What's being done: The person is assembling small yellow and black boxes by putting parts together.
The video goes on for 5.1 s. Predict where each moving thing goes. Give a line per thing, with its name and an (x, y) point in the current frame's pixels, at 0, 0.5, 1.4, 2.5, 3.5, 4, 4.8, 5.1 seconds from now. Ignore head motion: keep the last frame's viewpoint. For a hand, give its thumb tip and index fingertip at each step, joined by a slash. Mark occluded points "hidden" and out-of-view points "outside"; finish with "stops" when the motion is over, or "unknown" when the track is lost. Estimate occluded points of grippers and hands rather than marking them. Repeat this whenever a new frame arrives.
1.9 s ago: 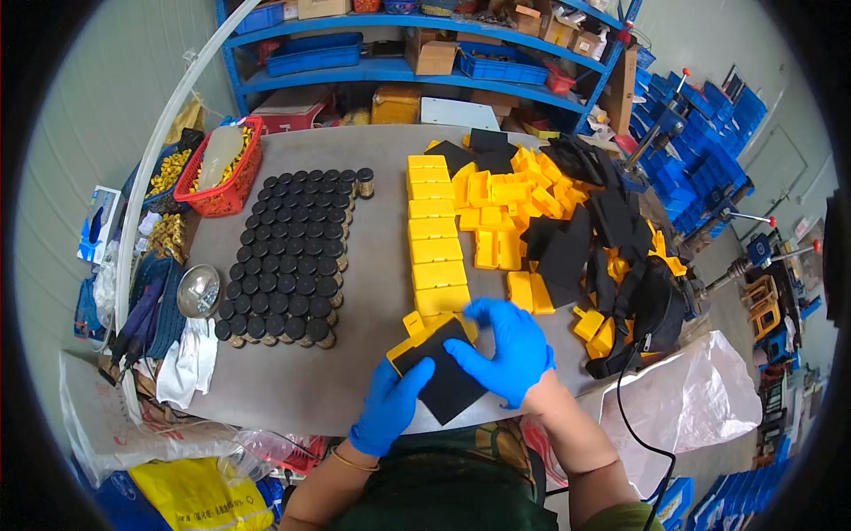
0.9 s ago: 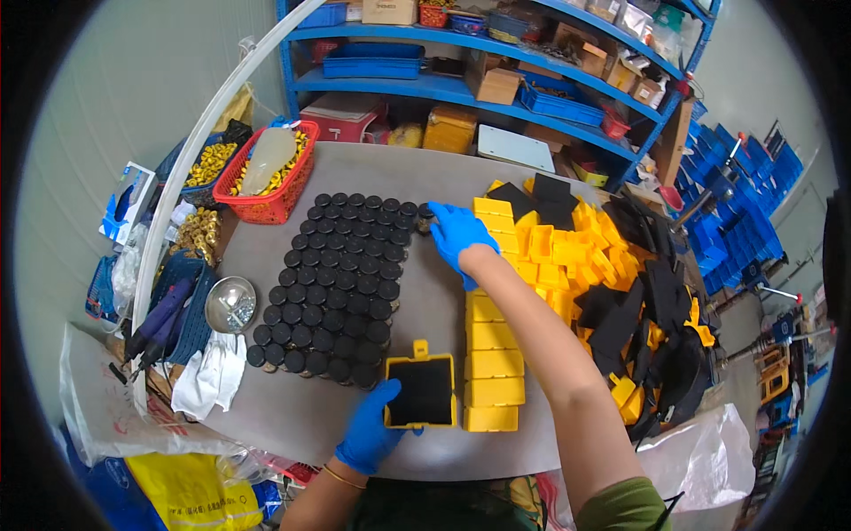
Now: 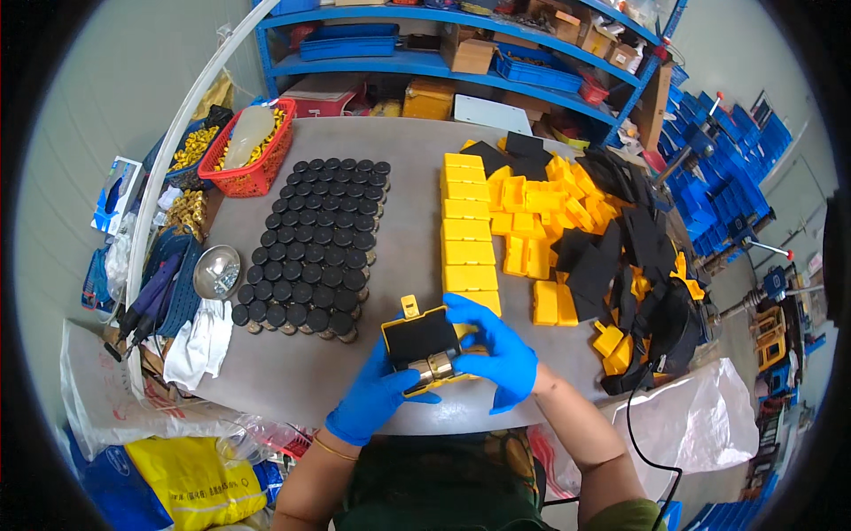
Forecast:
yellow hinged box: (425, 350) (451, 399) (470, 376) hidden hidden hidden (482, 360) (482, 360)
yellow hinged box: (555, 303) (555, 303) (555, 303) (462, 348) (439, 346) (409, 352) (364, 389) (393, 374)
black foam sheet: hidden hidden (585, 255) (586, 262) (441, 380) (406, 359) (363, 402) (386, 363)
brass fitting with black caps: hidden hidden hidden hidden (344, 304) (344, 304) (364, 379) (397, 392)
left hand: (418, 370)/(415, 327) (449, 424)/(460, 381) (467, 398)/(441, 345) (473, 381)/(476, 346) (415, 356)/(420, 339) (405, 386)/(391, 335) (347, 390)/(359, 371) (381, 399)/(386, 357)
right hand: (453, 368)/(446, 322) (475, 413)/(457, 368) (475, 395)/(478, 353) (579, 279)/(581, 249) (447, 369)/(469, 327) (416, 377)/(429, 315) (388, 391)/(382, 352) (427, 401)/(418, 350)

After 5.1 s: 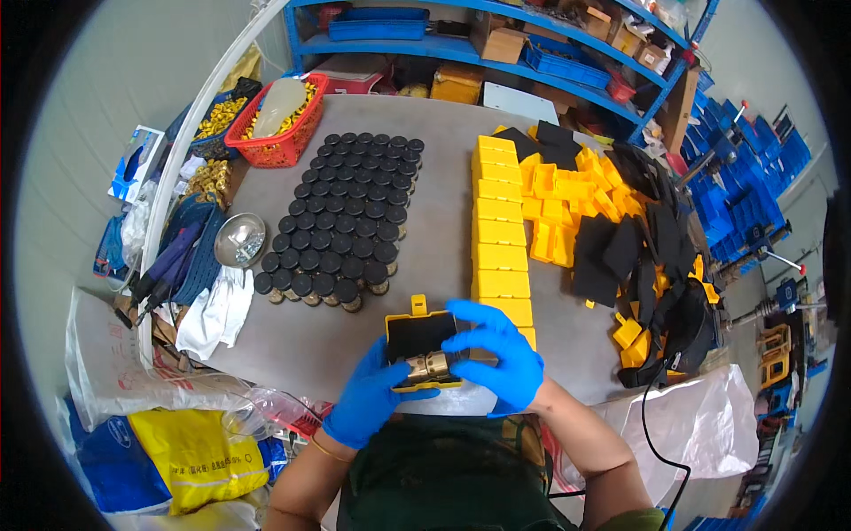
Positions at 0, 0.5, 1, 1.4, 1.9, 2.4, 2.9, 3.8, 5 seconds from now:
yellow hinged box: (423, 349) (425, 363) (445, 383) (425, 346) (439, 183) (450, 156) stops
yellow hinged box: hidden hidden hidden hidden hidden hidden (545, 189) (487, 296) (414, 366)
black foam sheet: hidden hidden hidden hidden hidden hidden hidden (510, 320) (415, 367)
left hand: (408, 374)/(415, 333) (411, 366)/(413, 334) (435, 357)/(459, 368) (447, 349)/(452, 324) (406, 225)/(380, 171) (426, 292)/(428, 258) (486, 274)/(499, 260) (498, 339)/(498, 300) (404, 373)/(411, 342)
right hand: (454, 379)/(452, 325) (452, 395)/(439, 344) (475, 390)/(445, 350) (438, 363)/(419, 319) (445, 198)/(450, 173) (465, 157)/(470, 144) (554, 225)/(558, 211) (535, 315)/(538, 308) (418, 330)/(404, 304)

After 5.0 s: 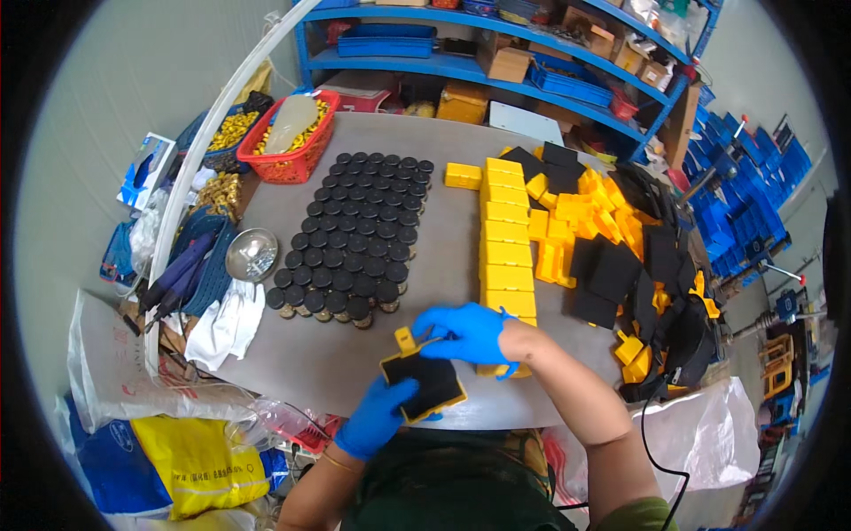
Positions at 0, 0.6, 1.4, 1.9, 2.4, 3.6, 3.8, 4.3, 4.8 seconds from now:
yellow hinged box: (423, 380) (410, 358) (447, 391) (440, 385) (431, 345) (462, 190) stops
yellow hinged box: hidden hidden hidden hidden hidden hidden hidden (545, 237) (474, 313)
black foam sheet: (424, 381) (397, 348) hidden hidden hidden hidden hidden hidden hidden
brass fitting with black caps: (387, 296) (421, 358) (445, 387) hidden hidden hidden hidden hidden hidden
left hand: (413, 386)/(419, 357) (387, 356)/(405, 336) (424, 360)/(467, 366) (455, 381)/(458, 377) (457, 343)/(451, 346) (484, 229)/(479, 217) (480, 234)/(475, 220) (508, 254)/(487, 210) (446, 294)/(466, 287)
right hand: (428, 345)/(414, 320) (439, 367)/(424, 332) (478, 404)/(455, 359) (456, 401)/(429, 363) (444, 358)/(428, 325) (519, 225)/(519, 220) (551, 216)/(561, 195) (554, 232)/(553, 224) (585, 282)/(615, 260)

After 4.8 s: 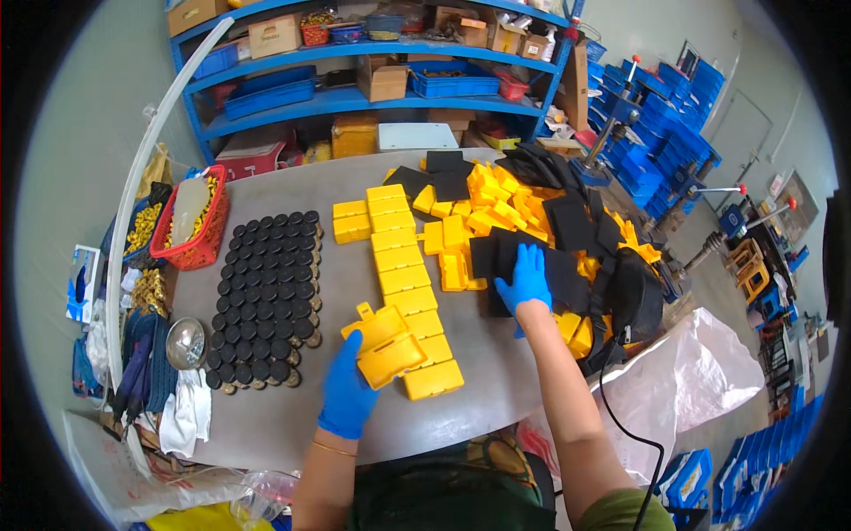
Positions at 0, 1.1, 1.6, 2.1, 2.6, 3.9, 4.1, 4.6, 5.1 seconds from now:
yellow hinged box: (386, 345) (356, 374) (331, 406) (324, 398) (347, 398) (350, 414) (342, 389) (349, 238) (352, 243)
black foam sheet: (523, 259) (380, 390) (339, 403) (324, 384) (346, 378) hidden hidden hidden hidden
brass fitting with black caps: (306, 332) (306, 332) (306, 332) (338, 392) (364, 397) hidden hidden hidden hidden
left hand: (351, 336)/(371, 322) (358, 374)/(373, 363) (356, 430)/(337, 401) (333, 397)/(334, 372) (344, 411)/(339, 377) (374, 411)/(383, 405) (362, 384)/(368, 374) (356, 371)/(352, 341) (392, 378)/(398, 353)
right hand: (499, 277)/(525, 245) (397, 408)/(373, 339) (316, 336)/(312, 306) (358, 398)/(338, 370) (379, 388)/(360, 342) (376, 424)/(349, 392) (365, 400)/(346, 370) (356, 251)/(358, 229) (453, 243)/(458, 222)

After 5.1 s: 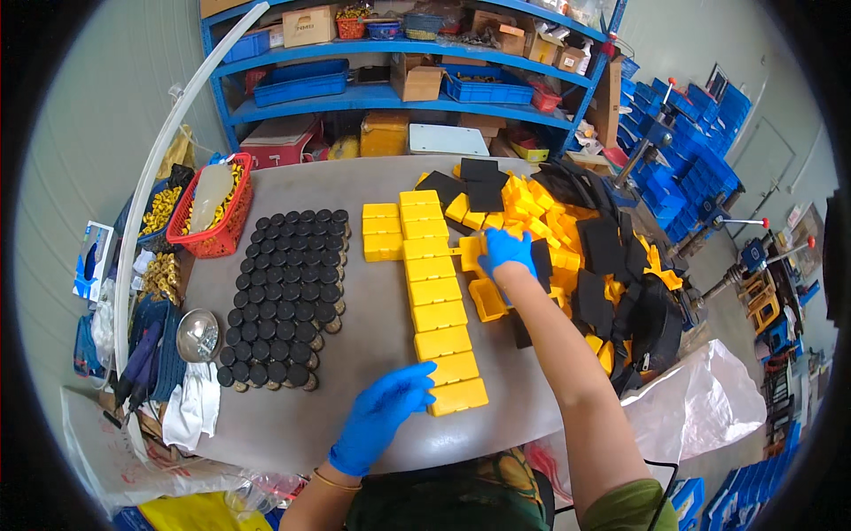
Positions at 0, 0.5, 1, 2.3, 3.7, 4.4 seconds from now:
yellow hinged box: (475, 251) (409, 361) (419, 367) (358, 413) (402, 437) (375, 406)
black foam sheet: (537, 263) (521, 264) (476, 350) (358, 411) hidden hidden
brass fitting with black caps: (327, 316) (327, 316) (327, 316) (324, 314) (401, 433) hidden
left hand: (417, 394)/(424, 368) (408, 361)/(401, 335) (388, 373)/(405, 350) (363, 434)/(353, 406) (369, 421)/(399, 405) (391, 405)/(391, 381)
right hand: (483, 255)/(488, 234) (496, 290)/(510, 273) (490, 354)/(487, 340) (331, 331)/(327, 305) (430, 446)/(393, 407) (388, 416)/(372, 384)

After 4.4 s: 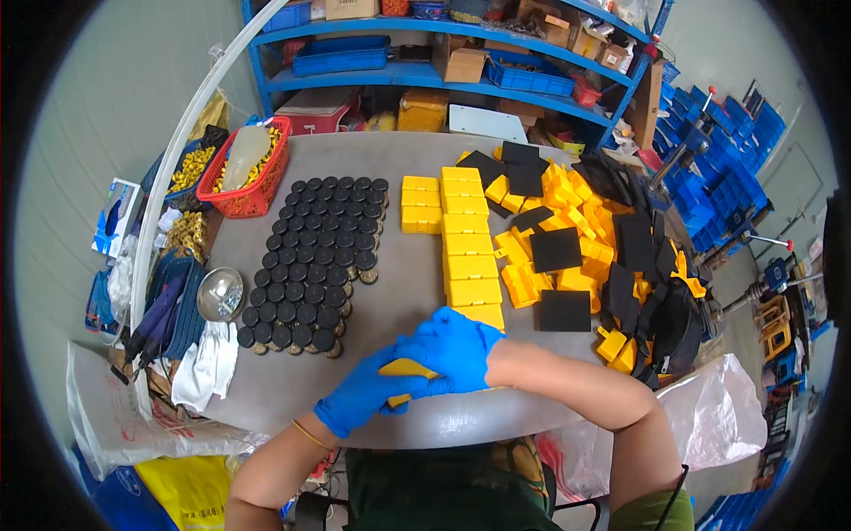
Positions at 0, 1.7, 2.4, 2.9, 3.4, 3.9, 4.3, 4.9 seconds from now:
yellow hinged box: (404, 377) (421, 235) stops
yellow hinged box: hidden (484, 361) (476, 372) (380, 386) (381, 374) (412, 392) (433, 419) (400, 391)
black foam sheet: (565, 311) (512, 369) (465, 385) (382, 380) (392, 375) (407, 368) hidden hidden
brass fitting with black caps: (366, 265) (366, 265) (366, 265) (365, 266) (387, 351) (417, 388) hidden hidden
left hand: (422, 377)/(422, 353) (449, 363)/(455, 339) (447, 363)/(454, 345) (387, 409)/(379, 379) (366, 360)/(378, 343) (404, 393)/(398, 353) (398, 387)/(434, 382) (416, 394)/(421, 377)
right hand: (416, 388)/(404, 354) (533, 370)/(533, 347) (471, 397)/(475, 323) (366, 278)/(367, 250) (408, 357)/(400, 324) (444, 395)/(418, 331) (460, 413)/(434, 372) (418, 403)/(398, 372)

